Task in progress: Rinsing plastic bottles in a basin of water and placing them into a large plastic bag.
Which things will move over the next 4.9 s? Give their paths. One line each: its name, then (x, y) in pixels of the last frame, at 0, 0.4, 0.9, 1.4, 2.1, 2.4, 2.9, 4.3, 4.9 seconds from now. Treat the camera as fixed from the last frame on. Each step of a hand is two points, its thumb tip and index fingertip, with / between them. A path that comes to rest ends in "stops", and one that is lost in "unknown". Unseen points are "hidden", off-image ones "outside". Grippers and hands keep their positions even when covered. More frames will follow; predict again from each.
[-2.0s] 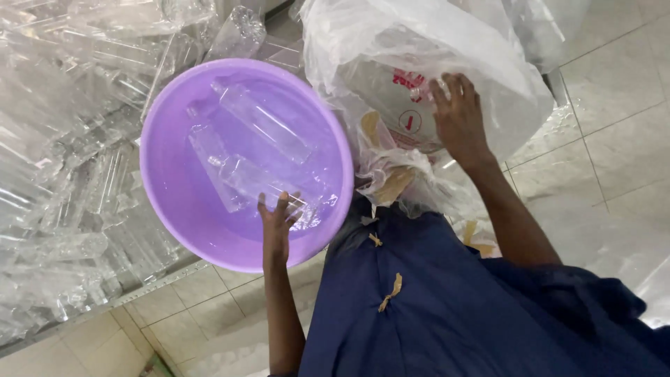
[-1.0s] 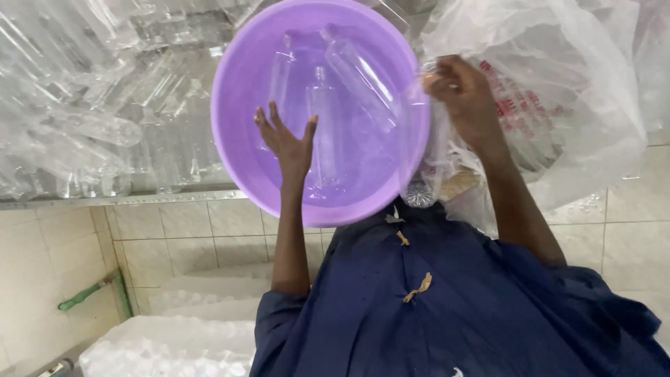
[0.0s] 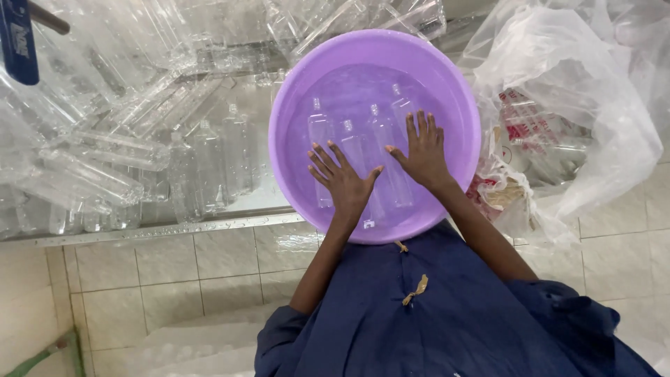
clear plastic bottle: (322, 152) (329, 147) (319, 139) stops
clear plastic bottle: (358, 173) (365, 162) (353, 146) (353, 148) (355, 147) (354, 147) (352, 146) (352, 147) (350, 142)
clear plastic bottle: (388, 157) (392, 144) (377, 134) (380, 132) (378, 137) (378, 135) (376, 134) stops
clear plastic bottle: (411, 131) (419, 114) (399, 106) (404, 106) (401, 107) (402, 108) (399, 106) stops
left hand: (383, 172)/(330, 143) (384, 155)/(340, 133) (367, 148)/(330, 132) (372, 143)/(332, 130) (373, 144)/(333, 129) (372, 149)/(332, 131) (373, 146)/(333, 135) (366, 146)/(331, 129) (366, 149)/(332, 131)
right hand: (386, 149)/(409, 116) (375, 143)/(399, 106) (365, 144)/(384, 106) stops

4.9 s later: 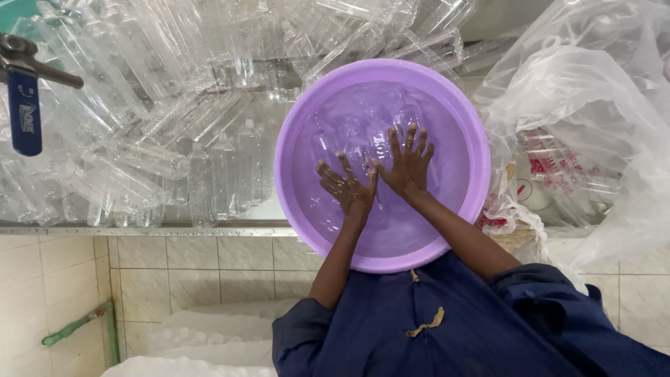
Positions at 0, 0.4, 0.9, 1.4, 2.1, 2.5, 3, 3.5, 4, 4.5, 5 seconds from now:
clear plastic bottle: (329, 154) (328, 154) (328, 155) (331, 159) (332, 155) (331, 152) (329, 156) (320, 162) (374, 188) (371, 209) (371, 214)
clear plastic bottle: (357, 163) (358, 165) (357, 164) (360, 167) (360, 163) (359, 162) (355, 160) (336, 189) stops
clear plastic bottle: (383, 153) (383, 154) (382, 154) (383, 154) (384, 152) (383, 151) (383, 148) (387, 175) stops
clear plastic bottle: (406, 133) (406, 135) (407, 133) (407, 134) (408, 132) (408, 132) (410, 134) (422, 134) (415, 193) (411, 215) (424, 216)
left hand: (373, 171)/(339, 153) (374, 170)/(339, 152) (375, 170)/(339, 153) (375, 167)/(337, 152) (374, 170)/(339, 153) (376, 170)/(339, 152) (360, 165)/(331, 152) (319, 156)/(304, 155) (366, 189)/(363, 175) (370, 207)/(379, 195) (385, 214)/(376, 189)
right hand: (374, 164)/(393, 131) (371, 164)/(392, 131) (374, 165)/(394, 132) (374, 163)/(393, 129) (375, 163)/(395, 129) (376, 164)/(394, 130) (385, 151)/(406, 121) (423, 138)/(425, 133) (417, 204)/(426, 174) (438, 243)/(429, 219) (420, 205)/(429, 219)

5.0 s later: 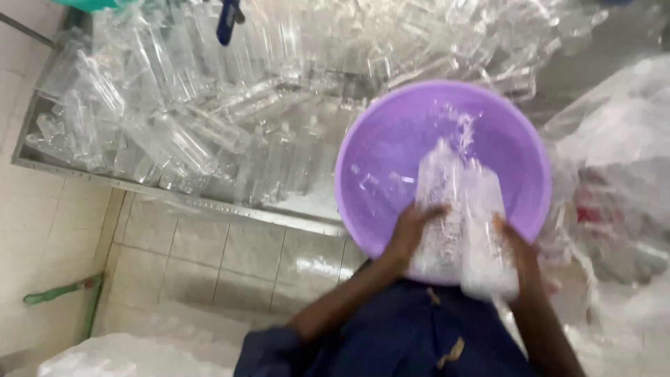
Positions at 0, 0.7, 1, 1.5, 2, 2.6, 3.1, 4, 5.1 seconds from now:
clear plastic bottle: (438, 213) (427, 237) (421, 220) (421, 228) (414, 230) (385, 217) (313, 159) (325, 169) (325, 169)
clear plastic bottle: (389, 194) (389, 194) (389, 194) (389, 194) (389, 194) (389, 194) (389, 194) (389, 194) (408, 198)
clear plastic bottle: (485, 228) (471, 252) (466, 232) (470, 238) (481, 234) (470, 219) (492, 207) (398, 197) (289, 144)
left hand: (459, 209)/(442, 194) (432, 228)/(430, 225) (419, 205)/(426, 203) (408, 212)/(422, 219) (408, 211)/(433, 227) (369, 198)/(405, 216) (296, 152)/(311, 150) (381, 193)/(397, 192) (421, 200)/(401, 203)
right hand: (485, 215)/(486, 233) (475, 237)/(467, 246) (477, 208)/(451, 219) (495, 261)/(487, 237) (497, 217)/(454, 227) (506, 209)/(453, 218) (525, 207)/(466, 202) (422, 203)/(436, 182) (446, 199)/(441, 196)

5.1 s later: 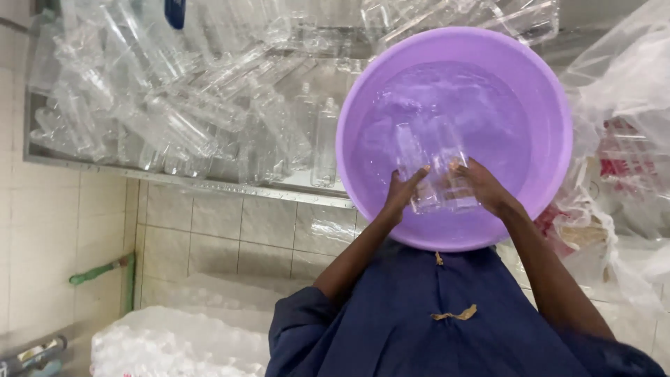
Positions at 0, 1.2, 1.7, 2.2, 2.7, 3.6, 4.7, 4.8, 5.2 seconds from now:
clear plastic bottle: (415, 165) (433, 177) (427, 189) (422, 193) (433, 209) (426, 189) (407, 172) (402, 170) (380, 170)
clear plastic bottle: (453, 162) (482, 188) (477, 198) (472, 200) (481, 228) (488, 202) (470, 190) (468, 190) (423, 180)
left hand: (427, 167)/(408, 170) (442, 180)/(427, 171) (425, 185)/(414, 178) (427, 170)/(415, 162) (436, 204)/(434, 190) (420, 177)/(454, 194) (396, 152)/(433, 169) (391, 152)/(425, 169) (371, 170)/(387, 158)
right hand: (453, 166)/(448, 162) (498, 223)/(487, 197) (482, 238)/(477, 215) (485, 182)/(465, 181) (494, 229)/(471, 226) (509, 193)/(451, 198) (523, 180)/(459, 175) (524, 179)/(454, 175) (455, 179)/(434, 165)

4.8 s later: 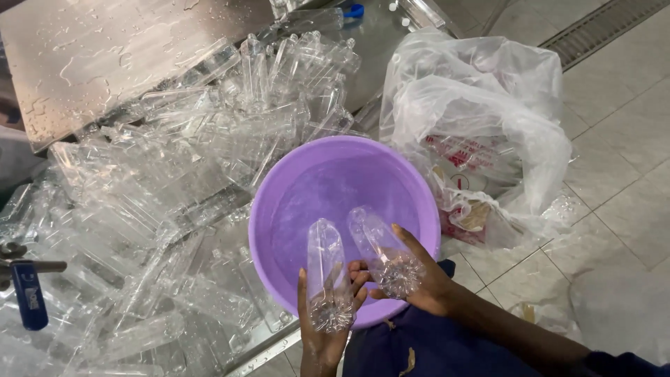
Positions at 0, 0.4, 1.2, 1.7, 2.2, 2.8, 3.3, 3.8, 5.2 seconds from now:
clear plastic bottle: (328, 272) (312, 284) (218, 279) (218, 279) hidden hidden hidden hidden hidden
clear plastic bottle: (383, 251) (352, 265) (237, 252) hidden hidden hidden hidden hidden hidden
clear plastic bottle: hidden hidden hidden hidden hidden hidden (446, 164) (393, 183) (328, 229)
clear plastic bottle: hidden hidden hidden hidden hidden hidden hidden (511, 114) (390, 188)
left hand: (303, 271)/(341, 260) (296, 297)/(309, 272) (229, 298)/(208, 295) (245, 281)/(218, 281) (344, 258)/(316, 245) (460, 167)/(456, 154) (467, 164)/(439, 149) (424, 207)/(411, 189) (440, 191)/(430, 178)
right hand: (397, 228)/(358, 254) (361, 257)/(346, 252) (298, 284)/(292, 264) (410, 236)/(404, 229) (430, 203)/(428, 194) (499, 182)/(491, 152) (508, 176)/(487, 151) (501, 154)/(487, 116) (489, 192)/(484, 184)

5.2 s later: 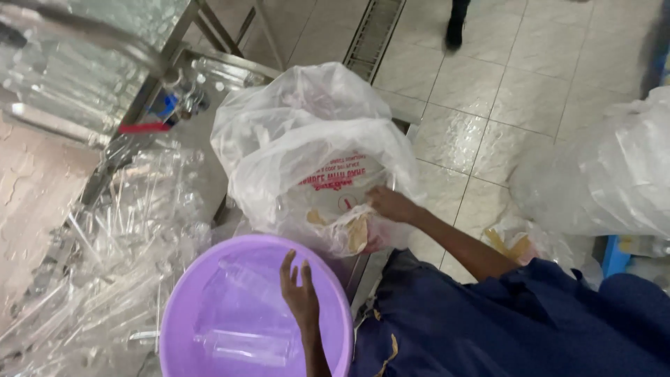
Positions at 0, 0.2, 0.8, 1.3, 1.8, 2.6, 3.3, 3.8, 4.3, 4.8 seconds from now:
clear plastic bottle: hidden hidden hidden hidden (308, 174) (288, 199) (238, 175) hidden hidden hidden
left hand: (303, 263)/(293, 252) (338, 199)/(336, 192) (325, 220)/(305, 209) (280, 171)/(258, 185) (288, 182)/(270, 183) (333, 223)/(286, 223) (243, 302)/(193, 309) (258, 276)/(226, 269) (313, 201)/(304, 192) (259, 187)/(245, 185)
right hand: (368, 203)/(363, 196) (369, 216)/(365, 208) (325, 159)/(321, 168) (311, 147)/(317, 154) (335, 175)/(309, 164) (293, 201)/(295, 172) (298, 210)/(292, 190) (451, 212)/(452, 226) (389, 187)/(378, 190) unknown

